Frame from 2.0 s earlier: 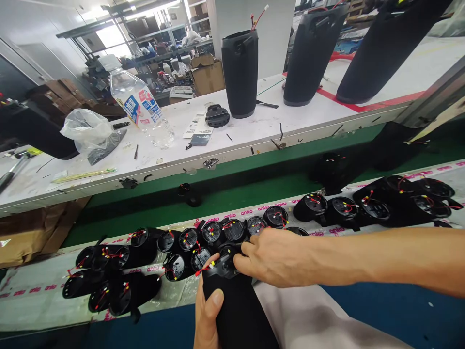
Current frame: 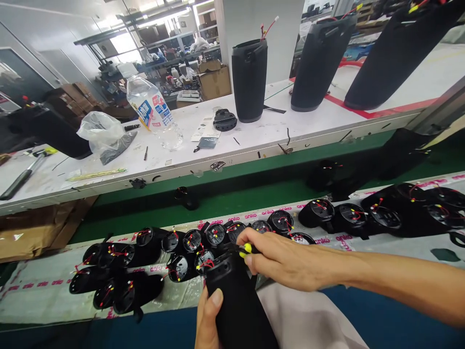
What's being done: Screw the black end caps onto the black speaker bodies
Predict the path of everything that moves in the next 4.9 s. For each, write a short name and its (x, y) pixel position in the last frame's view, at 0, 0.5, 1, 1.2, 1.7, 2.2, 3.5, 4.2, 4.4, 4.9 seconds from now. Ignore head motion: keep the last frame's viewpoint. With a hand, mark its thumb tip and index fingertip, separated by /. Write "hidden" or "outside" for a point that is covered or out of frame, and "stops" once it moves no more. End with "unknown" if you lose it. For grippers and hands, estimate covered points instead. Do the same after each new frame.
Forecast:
yellow and black hand tool: (247, 249) hidden hidden hidden hidden (251, 259) hidden (256, 262) (269, 241) (277, 231)
right hand: (248, 258)/(241, 257) (254, 265)/(252, 269) (259, 263)/(254, 270) (262, 263)/(255, 270) (266, 267)/(261, 272) (247, 267)/(254, 262) (257, 272)/(259, 271) (261, 253)/(259, 258) (262, 249)/(256, 255) (265, 249)/(255, 248)

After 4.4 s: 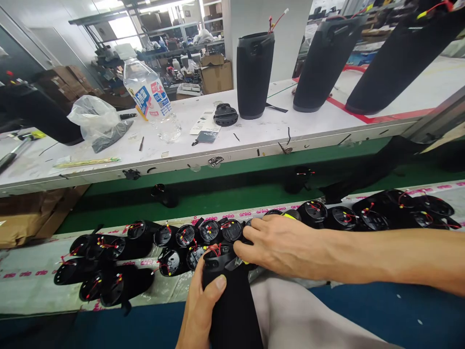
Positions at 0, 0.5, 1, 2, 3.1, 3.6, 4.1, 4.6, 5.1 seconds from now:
black speaker body with wires: (231, 301) (235, 302) (237, 301) (267, 286) (270, 256) stops
black speaker body with wires: (165, 196) (165, 196) (165, 196) (165, 196) (165, 196) (120, 194) (175, 297) (192, 325) (194, 344)
yellow and black hand tool: (263, 239) (272, 230) (272, 233) (303, 296) hidden (272, 270) (227, 259) (238, 279) (221, 302)
left hand: (222, 270)/(217, 246) (236, 272)/(216, 247) (240, 272)/(224, 245) (279, 306)/(259, 253) (153, 194)/(146, 193) (133, 223)/(126, 221) (148, 301)/(156, 284) (187, 289)/(174, 265) (194, 300)/(173, 277)
right hand: (256, 247)/(250, 253) (259, 247)/(249, 245) (257, 242)/(257, 243) (299, 308)/(297, 293) unknown

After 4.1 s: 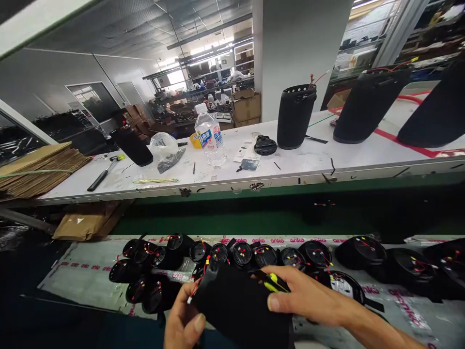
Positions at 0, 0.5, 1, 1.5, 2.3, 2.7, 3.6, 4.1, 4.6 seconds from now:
black speaker body with wires: (243, 305) (257, 334) outside outside outside outside outside outside outside
yellow and black hand tool: (273, 283) (287, 308) (270, 330) (263, 333) (292, 343) (295, 340) (301, 333) hidden hidden
left hand: (209, 307)/(207, 293) (236, 305)/(217, 279) (241, 319)/(215, 291) (245, 324)/(215, 300) (248, 341)/(236, 302) outside/(244, 307) outside/(250, 305) outside/(259, 311) outside/(256, 312)
right hand: (267, 307)/(255, 283) (286, 325)/(271, 304) (274, 334)/(269, 336) outside/(269, 339) outside/(291, 348) outside (295, 344)/(301, 335) outside (313, 344)/outside

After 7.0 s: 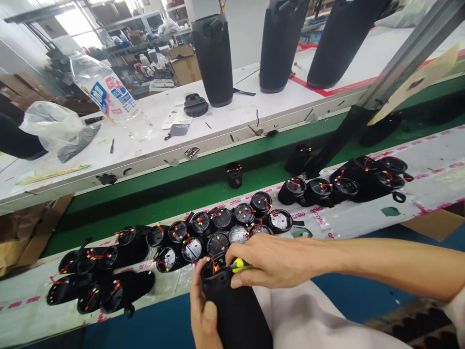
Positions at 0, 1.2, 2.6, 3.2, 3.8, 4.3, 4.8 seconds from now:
black speaker body with wires: hidden (238, 314) (229, 310) (234, 312) (235, 316) (232, 316) (230, 310)
yellow and black hand tool: (239, 265) (270, 254) (240, 260) (254, 255) (271, 249) (266, 246) (262, 244)
right hand: (232, 288)/(228, 270) (251, 271)/(248, 277) (232, 272)/(238, 264) (236, 280)/(244, 269) (257, 267)/(253, 276) (248, 281)/(251, 282) (251, 257)/(250, 261)

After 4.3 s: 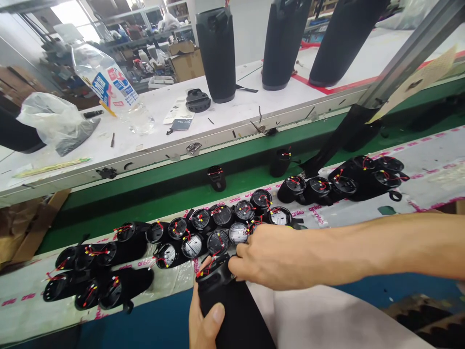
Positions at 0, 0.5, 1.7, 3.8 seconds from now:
black speaker body with wires: (234, 308) (232, 303) (238, 298) (211, 311)
yellow and black hand tool: (268, 241) (264, 239) (270, 223) (243, 266)
left hand: (215, 295)/(205, 261) (222, 280)/(210, 252) (230, 269)/(214, 251) (173, 320)/(173, 302)
right hand: (250, 274)/(253, 275) (252, 252)/(252, 255) (250, 239)/(250, 240) (238, 276)/(227, 263)

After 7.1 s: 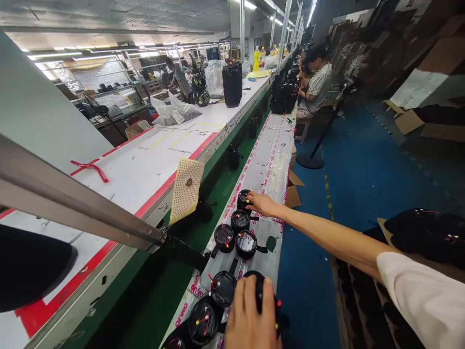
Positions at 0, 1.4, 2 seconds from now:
right hand: (246, 208)/(245, 200) outside unknown

